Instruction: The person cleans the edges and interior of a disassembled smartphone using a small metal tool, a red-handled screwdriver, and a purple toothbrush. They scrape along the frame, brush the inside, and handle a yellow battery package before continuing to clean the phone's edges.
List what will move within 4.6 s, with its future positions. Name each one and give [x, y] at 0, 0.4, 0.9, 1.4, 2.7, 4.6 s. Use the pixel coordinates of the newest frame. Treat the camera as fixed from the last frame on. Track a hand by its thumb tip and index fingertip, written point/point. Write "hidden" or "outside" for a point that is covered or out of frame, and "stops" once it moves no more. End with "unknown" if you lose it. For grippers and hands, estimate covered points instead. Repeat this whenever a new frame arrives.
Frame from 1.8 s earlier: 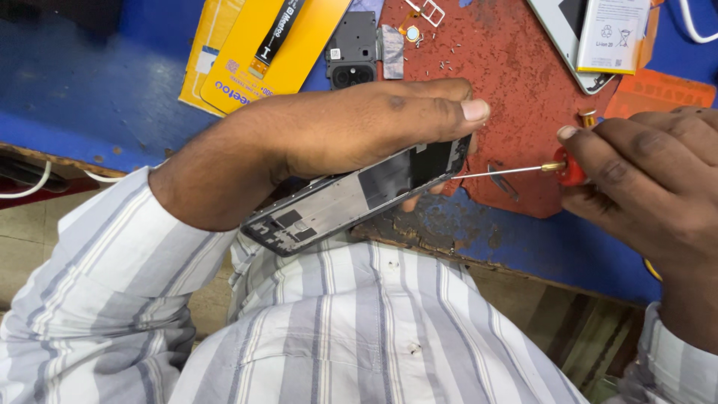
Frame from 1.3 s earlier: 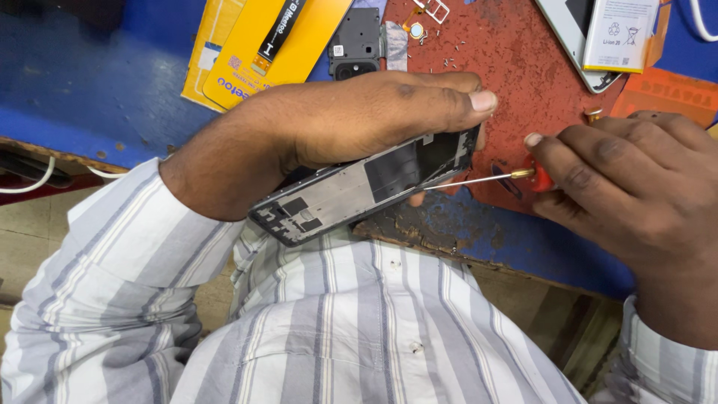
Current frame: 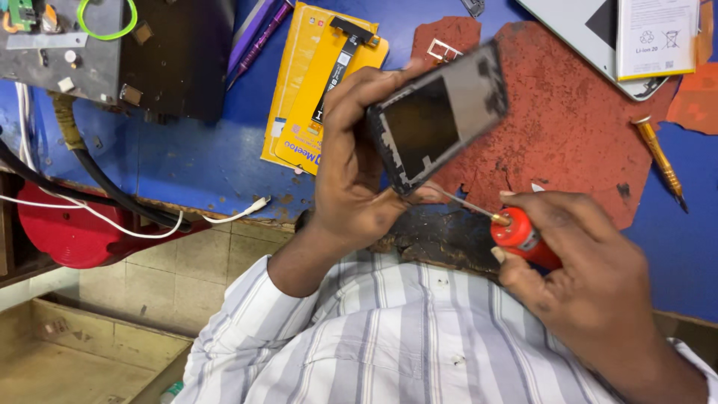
black smartphone frame: [438, 116] [411, 102] [405, 101] [406, 101] [501, 185] [285, 186]
red-handled electric screwdriver: [530, 238] [505, 265] [499, 278] [510, 269] [656, 183] [656, 183]
left hand: [449, 201]/[387, 88] [448, 173]/[372, 123] [448, 173]/[383, 158] [445, 172]/[366, 144] [453, 232]/[459, 100] [202, 148]/[292, 86]
right hand: [508, 256]/[517, 199] [482, 279]/[484, 230] [471, 289]/[470, 241] [484, 280]/[485, 231] [498, 244]/[552, 123] outside

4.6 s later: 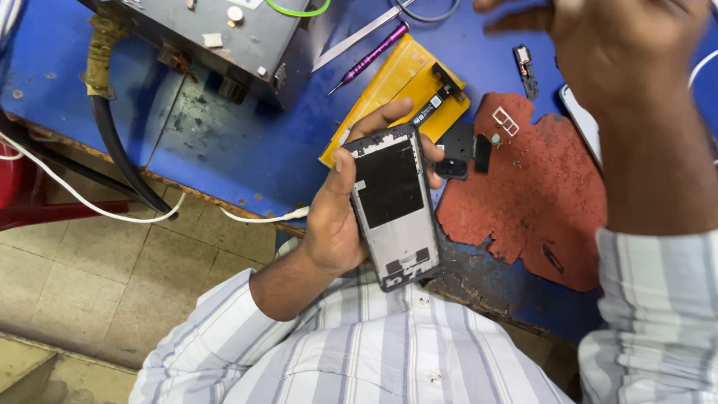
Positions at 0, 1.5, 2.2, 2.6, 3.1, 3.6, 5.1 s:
black smartphone frame: [392, 206] [473, 157] [505, 162] [464, 135] [453, 132] [448, 140] [495, 185]
purple toothbrush: hidden [508, 173] [546, 207] [480, 257] [509, 262] [536, 221] [622, 232]
left hand: [333, 151]/[409, 114] [379, 86]/[468, 66] [432, 84]/[528, 83] [386, 43]/[497, 53] [375, 22]/[473, 71] [368, 31]/[464, 76] [439, 114]/[492, 104]
right hand: [575, 9]/[551, 7] [517, 220]/[524, 199] [551, 245]/[572, 237] [494, 285]/[498, 257] [512, 286]/[519, 267] [519, 275]/[531, 277] [580, 257]/[594, 259]

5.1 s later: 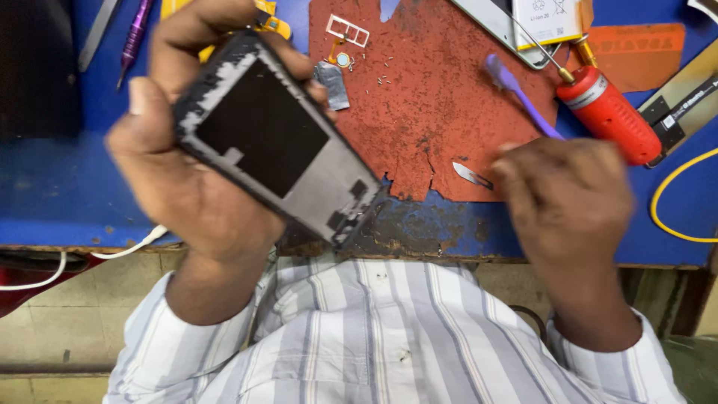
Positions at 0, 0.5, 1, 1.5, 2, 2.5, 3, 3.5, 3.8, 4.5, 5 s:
black smartphone frame: [280, 139] [327, 168] [343, 199] [373, 208] [462, 200] [367, 169] [366, 137] [377, 125] [357, 78] [352, 65] [345, 75]
small metal scalpel blade: [472, 175] [467, 183] hidden hidden hidden hidden [434, 128] [422, 116] [405, 113] [400, 111] [397, 109]
left hand: [71, 94]/[221, 34] [166, 113]/[307, 51] [182, 117]/[326, 54] [232, 105]/[351, 69] [449, 224]/[401, 85] [402, 218]/[374, 84] [399, 196]/[372, 81] [380, 180]/[366, 51] [394, 174]/[361, 57] [396, 161]/[359, 55] [382, 154]/[358, 62]
right hand: [501, 164]/[513, 162] [464, 195]/[481, 176] [485, 179]/[489, 171] [467, 232]/[472, 225] [481, 245]/[515, 236] [509, 150]/[524, 134] [444, 135]/[445, 123] [420, 120]/[420, 105] [415, 119]/[416, 103] [401, 133]/[403, 106] [411, 120]/[412, 106]

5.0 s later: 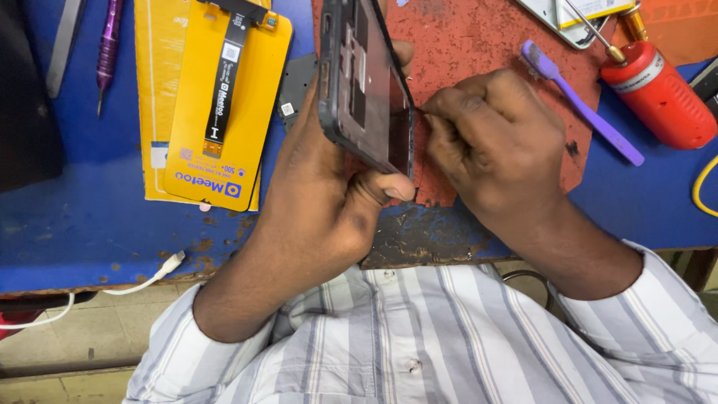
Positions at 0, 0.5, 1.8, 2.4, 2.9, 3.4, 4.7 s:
black smartphone frame: [367, 84] [379, 100] [373, 88] [408, 129] [409, 175] [406, 187] [398, 191]
left hand: [414, 174]/[382, 68] [427, 202]/[381, 78] [424, 195]/[393, 83] [407, 205]/[393, 64] [408, 217]/[406, 75] [414, 220]/[404, 90] [426, 219]/[398, 93]
right hand: [438, 122]/[441, 108] [436, 121]/[441, 105] [435, 120]/[441, 110] [432, 125]/[437, 113] [434, 134]/[438, 117] [434, 139]/[439, 123] [430, 144]/[436, 129]

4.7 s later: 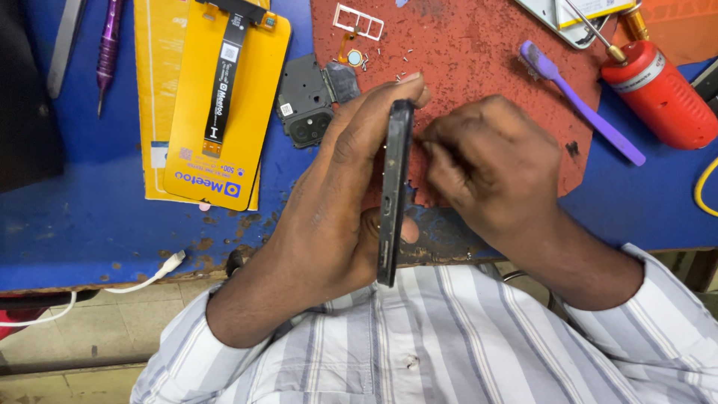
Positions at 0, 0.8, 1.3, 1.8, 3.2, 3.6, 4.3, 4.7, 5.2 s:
black smartphone frame: [395, 192] [392, 191] [391, 196] [385, 203] [392, 234] [400, 227] [377, 184] [395, 235] [403, 249]
small metal scalpel blade: hidden [417, 164] [417, 168] [414, 176] [414, 186] [469, 148] [421, 149] hidden hidden
left hand: [423, 219]/[394, 94] [437, 227]/[388, 99] [434, 231]/[385, 105] [430, 236]/[380, 113] [425, 241]/[396, 148] [426, 223]/[403, 149] [418, 197]/[369, 112] [420, 227]/[407, 183] [413, 254]/[413, 239]
right hand: [429, 145]/[434, 129] [424, 167]/[430, 152] [422, 176]/[430, 161] [423, 182]/[428, 168] [419, 198]/[425, 178] [459, 154]/[457, 145] [431, 158]/[434, 142] [422, 182]/[430, 158] [429, 180]/[434, 166]

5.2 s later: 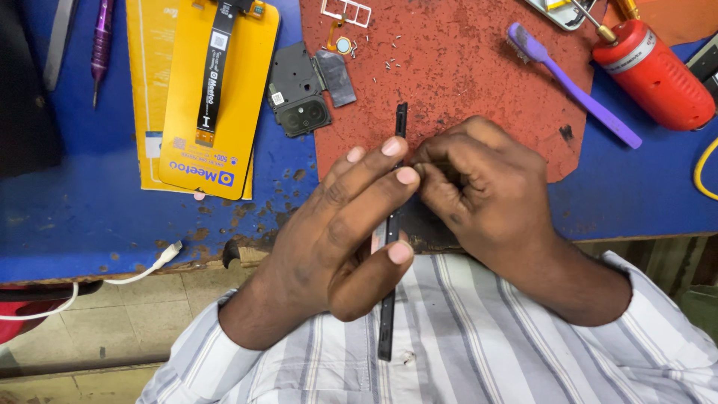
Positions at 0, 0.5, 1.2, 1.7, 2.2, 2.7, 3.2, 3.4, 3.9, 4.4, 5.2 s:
black smartphone frame: [393, 231] [392, 232] [406, 198] [385, 200] [386, 210] [387, 192] [388, 179] stops
small metal scalpel blade: hidden hidden [458, 123] [426, 117] [407, 161] [405, 159] [406, 137] [407, 128] [408, 105] hidden hidden
left hand: [403, 238]/[400, 219] [403, 237]/[398, 220] [419, 228]/[423, 229] [376, 236]/[383, 228] [378, 253]/[382, 248] [389, 255]/[395, 246] [382, 243]/[391, 235] stops
right hand: [421, 167]/[425, 151] [415, 170]/[422, 153] [442, 122]/[445, 117] [421, 120]/[423, 108] [415, 163]/[418, 150] [411, 159]/[418, 148] [407, 191]/[411, 176] [401, 225]/[407, 208] [423, 111]/[426, 106] [415, 129]/[414, 122] [399, 244]/[403, 227]

